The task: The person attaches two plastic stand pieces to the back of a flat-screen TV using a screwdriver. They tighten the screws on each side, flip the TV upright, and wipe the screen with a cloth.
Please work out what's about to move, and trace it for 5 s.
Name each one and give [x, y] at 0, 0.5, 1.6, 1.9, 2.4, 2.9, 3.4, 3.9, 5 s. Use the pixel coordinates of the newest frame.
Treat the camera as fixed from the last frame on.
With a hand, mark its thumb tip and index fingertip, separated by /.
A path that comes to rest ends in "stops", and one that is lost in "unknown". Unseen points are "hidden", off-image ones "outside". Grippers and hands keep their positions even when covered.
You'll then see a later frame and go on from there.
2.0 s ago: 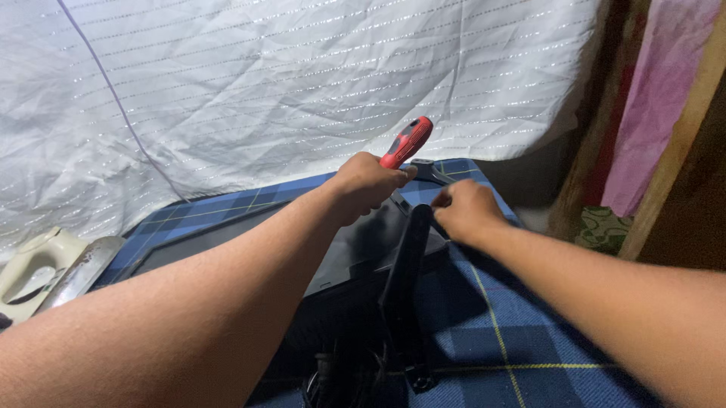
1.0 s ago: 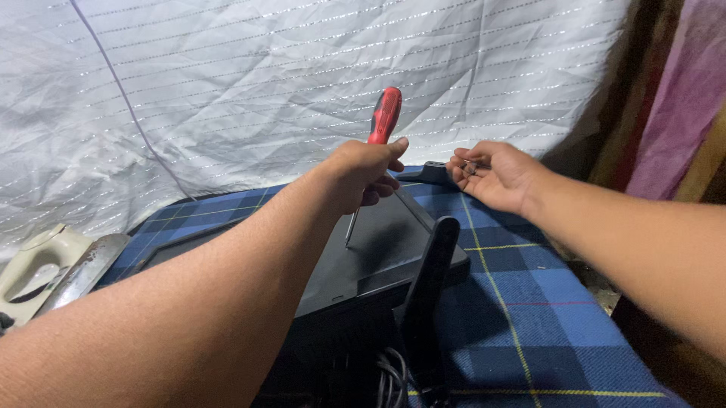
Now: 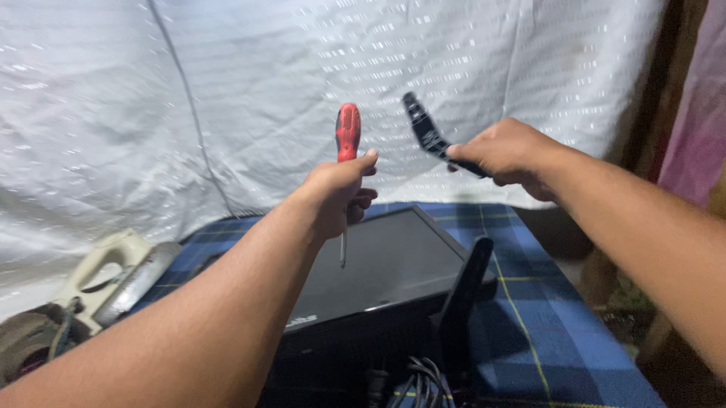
red-handled screwdriver: [346, 164] [304, 197] [253, 247] [242, 263] [197, 317] [193, 303] [194, 194] [179, 148] [166, 106]
black plastic TV stand leg: [437, 143] [355, 191] [280, 226] [276, 258] [224, 306] [219, 299] [223, 201] [209, 154] [196, 108]
black flat-screen TV: [352, 283] [352, 283] [352, 283] [352, 283] [355, 267] [362, 259] [344, 196] [341, 180] [356, 167]
left hand: [374, 154]/[375, 173] [336, 197]/[339, 198] [275, 216]/[278, 243] [271, 246]/[271, 260] [225, 311]/[225, 309] [225, 293]/[217, 297] [219, 195]/[213, 201] [205, 145]/[197, 152] [195, 98]/[202, 115]
right hand: [448, 154]/[457, 174] [371, 170]/[402, 179] [294, 202]/[292, 218] [290, 231]/[288, 241] [365, 323]/[330, 257] [380, 266]/[348, 242] [372, 190]/[366, 152] [349, 158]/[367, 114] [360, 105]/[377, 70]

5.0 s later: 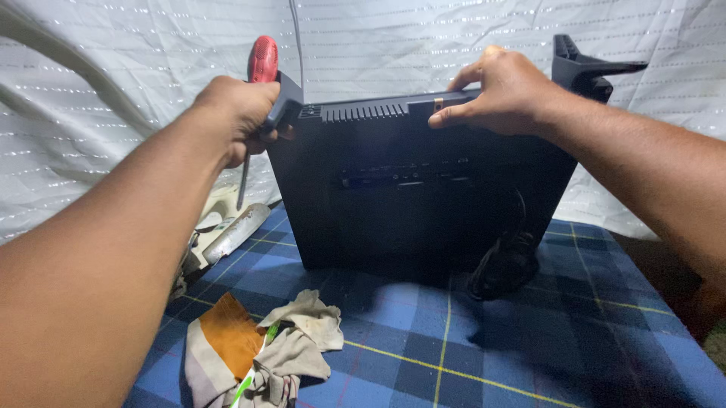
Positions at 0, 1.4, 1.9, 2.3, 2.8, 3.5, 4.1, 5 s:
red-handled screwdriver: [258, 96] [287, 90] [280, 100] [287, 86] [280, 92] [267, 94] [295, 75] [307, 70]
black plastic TV stand leg: [284, 102] [305, 107] [307, 107] [301, 108] [308, 104] [297, 92] [321, 85] [336, 81]
black flat-screen TV: [422, 181] [427, 192] [430, 193] [430, 196] [430, 195] [422, 196] [421, 195] [410, 191]
left hand: [284, 93]/[286, 109] [317, 93]/[312, 101] [320, 103]/[310, 106] [318, 102]/[312, 100] [310, 85]/[295, 88] [302, 83]/[286, 85] [322, 72]/[316, 89] [335, 67]/[333, 77]
right hand: [434, 120]/[458, 88] [332, 74]/[389, 124] [340, 89]/[373, 113] [338, 98]/[373, 113] [332, 94]/[378, 116] [392, 75]/[376, 81] [387, 77]/[379, 70] [390, 72]/[380, 70]

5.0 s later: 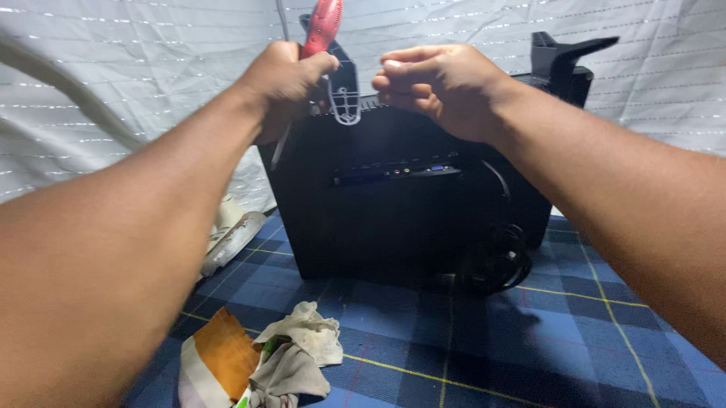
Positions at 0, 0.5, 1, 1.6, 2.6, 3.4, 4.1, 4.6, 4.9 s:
black flat-screen TV: [417, 184] [426, 186] [428, 192] [431, 194] [433, 191] [426, 189] stops
small metal screws: hidden hidden hidden hidden hidden hidden hidden [380, 68] [363, 66]
left hand: [337, 61]/[335, 71] [346, 65]/[342, 79] [345, 67]/[342, 76] [348, 73]/[339, 76] [344, 77]/[333, 70] [336, 69]/[327, 67] [339, 69]/[330, 65] [335, 68]/[324, 63] [338, 74]/[325, 69]
right hand: [393, 62]/[383, 62] [376, 58]/[373, 59] [354, 88]/[353, 81] [370, 87]/[358, 83] [359, 78]/[369, 61] [406, 53]/[393, 49] [391, 62]/[383, 63] [382, 59]/[377, 49] [375, 68]/[367, 43]

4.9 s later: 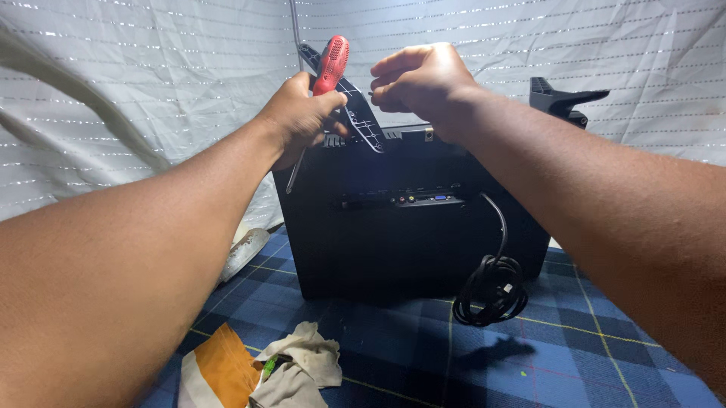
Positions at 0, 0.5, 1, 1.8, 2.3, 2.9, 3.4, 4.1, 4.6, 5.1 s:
red-handled screwdriver: [320, 99] [323, 99] [322, 96] [320, 97] [306, 97] [287, 101] [288, 105] [290, 111] stops
black plastic TV stand leg: [349, 100] [353, 101] [352, 101] [350, 97] [338, 100] [315, 103] [314, 107] [314, 112] [312, 113] [321, 120]
black flat-screen TV: [425, 211] [428, 211] [428, 209] [424, 212] [424, 211] [432, 207] [440, 210] stops
left hand: [346, 99]/[333, 93] [346, 100]/[336, 93] [345, 95]/[339, 87] [347, 95]/[337, 92] [330, 91]/[328, 100] [315, 88]/[307, 93] [311, 88]/[306, 99] [312, 85]/[307, 106] [316, 89]/[308, 110] [317, 110]/[312, 113]
right hand: [381, 95]/[374, 72] [372, 100]/[369, 80] [371, 110]/[359, 96] [368, 109]/[358, 67] [362, 146]/[367, 78] [337, 144]/[354, 111] [332, 141]/[341, 116] [336, 145]/[343, 133] [336, 144]/[344, 128] [334, 146]/[348, 126]

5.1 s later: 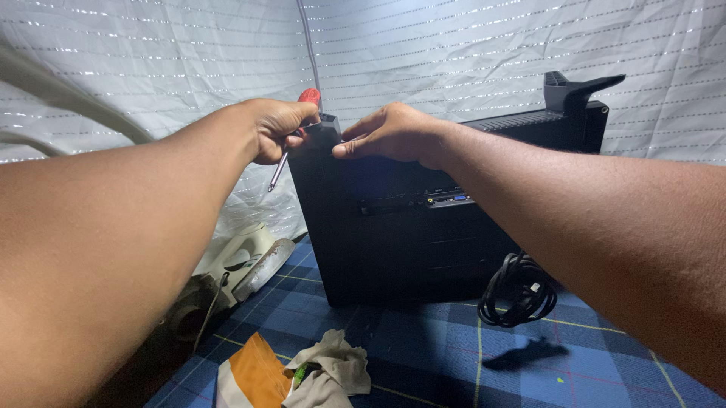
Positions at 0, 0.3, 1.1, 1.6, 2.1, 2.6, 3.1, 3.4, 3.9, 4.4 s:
red-handled screwdriver: [298, 127] [300, 124] [304, 123] [300, 124] [297, 127] [296, 130] [274, 117] [257, 64] [288, 35] [295, 34]
left hand: [320, 123]/[315, 126] [322, 118]/[314, 126] [331, 117]/[323, 130] [326, 116]/[324, 130] [325, 118]/[320, 132] [323, 119]/[314, 131] [304, 96]/[299, 121] [259, 17]/[277, 51] outside/[302, 11] outside/[305, 17]
right hand: [335, 156]/[350, 136] [335, 147]/[343, 126] [336, 149]/[346, 132] [335, 150]/[346, 134] [335, 118]/[340, 115] [332, 124]/[336, 118] [329, 129]/[335, 118] stops

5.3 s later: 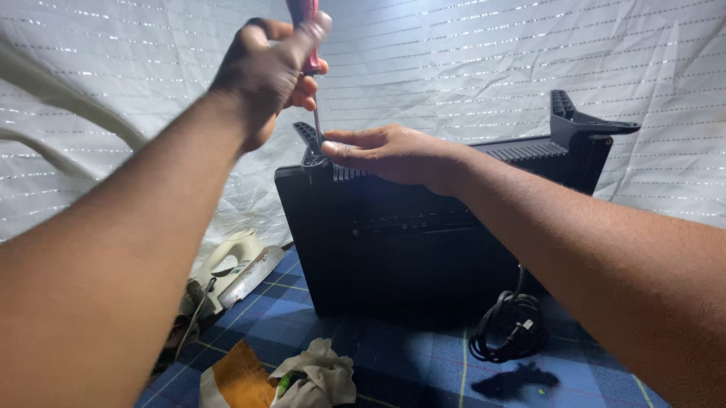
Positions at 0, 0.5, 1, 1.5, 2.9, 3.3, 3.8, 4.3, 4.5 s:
left hand: [320, 30]/[304, 49] [313, 45]/[307, 60] [306, 61]/[307, 72] [297, 48]/[311, 76] [320, 52]/[300, 71] [324, 61]/[314, 75] [314, 57]/[312, 74] [318, 52]/[306, 69] [312, 47]/[310, 66]

